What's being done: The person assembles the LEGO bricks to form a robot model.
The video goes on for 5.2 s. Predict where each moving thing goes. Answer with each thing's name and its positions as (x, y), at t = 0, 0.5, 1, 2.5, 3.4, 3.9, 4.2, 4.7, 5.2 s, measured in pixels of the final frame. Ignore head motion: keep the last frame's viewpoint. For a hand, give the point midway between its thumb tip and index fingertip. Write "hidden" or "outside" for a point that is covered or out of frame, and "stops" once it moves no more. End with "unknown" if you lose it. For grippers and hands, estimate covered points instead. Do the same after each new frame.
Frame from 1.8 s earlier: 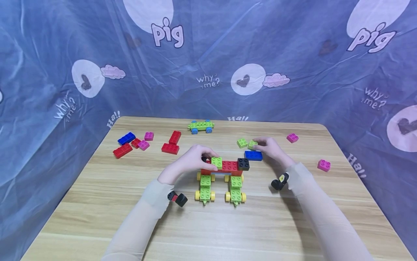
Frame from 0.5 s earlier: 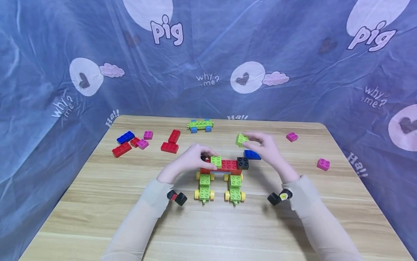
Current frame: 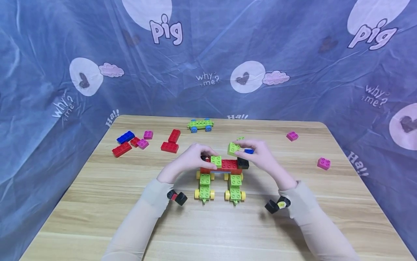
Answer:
lime green square brick: (234, 149) (230, 157) (227, 160) stops
right hand: (239, 149) (233, 157) (231, 160) (230, 160) (227, 162) stops

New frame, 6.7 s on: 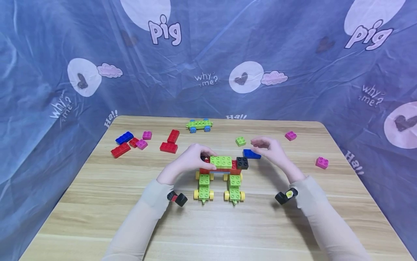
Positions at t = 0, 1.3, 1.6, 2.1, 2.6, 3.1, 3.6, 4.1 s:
blue rectangular brick: (252, 154) (251, 153) (252, 153) (252, 153) (250, 149) (246, 144) (230, 150) (223, 156)
left hand: (221, 163) (221, 163) (221, 163) (221, 163) (222, 163) (222, 157) (221, 147) (222, 153)
right hand: (257, 146) (257, 154) (257, 154) (257, 154) (256, 150) (250, 145) (234, 152) (226, 158)

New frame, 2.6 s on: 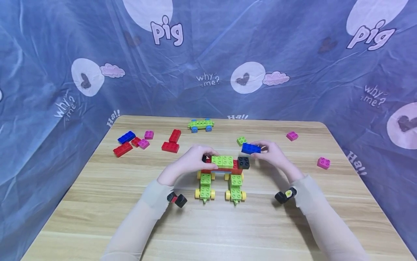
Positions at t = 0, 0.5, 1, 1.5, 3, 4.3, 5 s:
blue rectangular brick: (251, 149) (246, 144) (231, 150) (224, 155) (222, 157) stops
left hand: (223, 162) (223, 157) (222, 147) (223, 152) (222, 156) stops
right hand: (257, 150) (251, 145) (235, 151) (227, 157) (226, 160) stops

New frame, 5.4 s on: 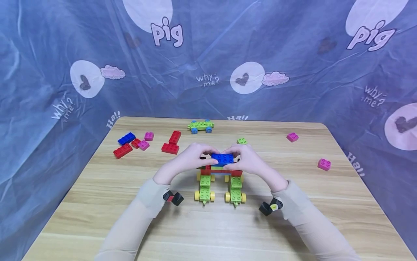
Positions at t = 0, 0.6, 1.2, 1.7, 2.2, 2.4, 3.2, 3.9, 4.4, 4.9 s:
blue rectangular brick: (126, 138) (126, 138) (126, 138) (126, 138) (126, 138) (126, 138) (129, 136) (129, 135) (128, 131) (141, 125)
left hand: (223, 159) (202, 146) (163, 142) (145, 140) (135, 134) (134, 134) (131, 135) (130, 136) (130, 130) (144, 123)

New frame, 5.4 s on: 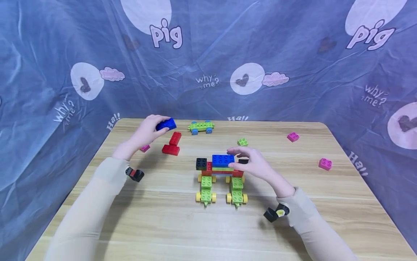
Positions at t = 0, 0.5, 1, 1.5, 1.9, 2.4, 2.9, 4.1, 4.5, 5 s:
blue rectangular brick: (166, 125) (196, 136) (216, 147) (222, 152) (223, 154) stops
left hand: (171, 123) (204, 134) (224, 146) (230, 152) (230, 154) (231, 156) (222, 154) stops
right hand: (232, 159) (232, 153) (233, 150) (233, 153) (234, 156) (235, 158) (236, 158) (232, 156) stops

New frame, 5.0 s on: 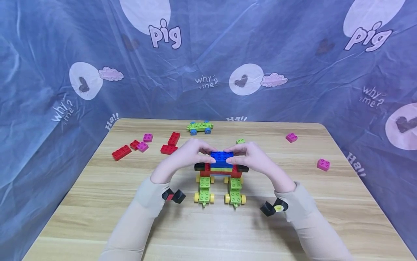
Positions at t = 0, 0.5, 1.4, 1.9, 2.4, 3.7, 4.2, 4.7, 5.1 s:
left hand: (221, 157) (220, 157) (220, 157) (215, 153) (198, 143) (175, 147) stops

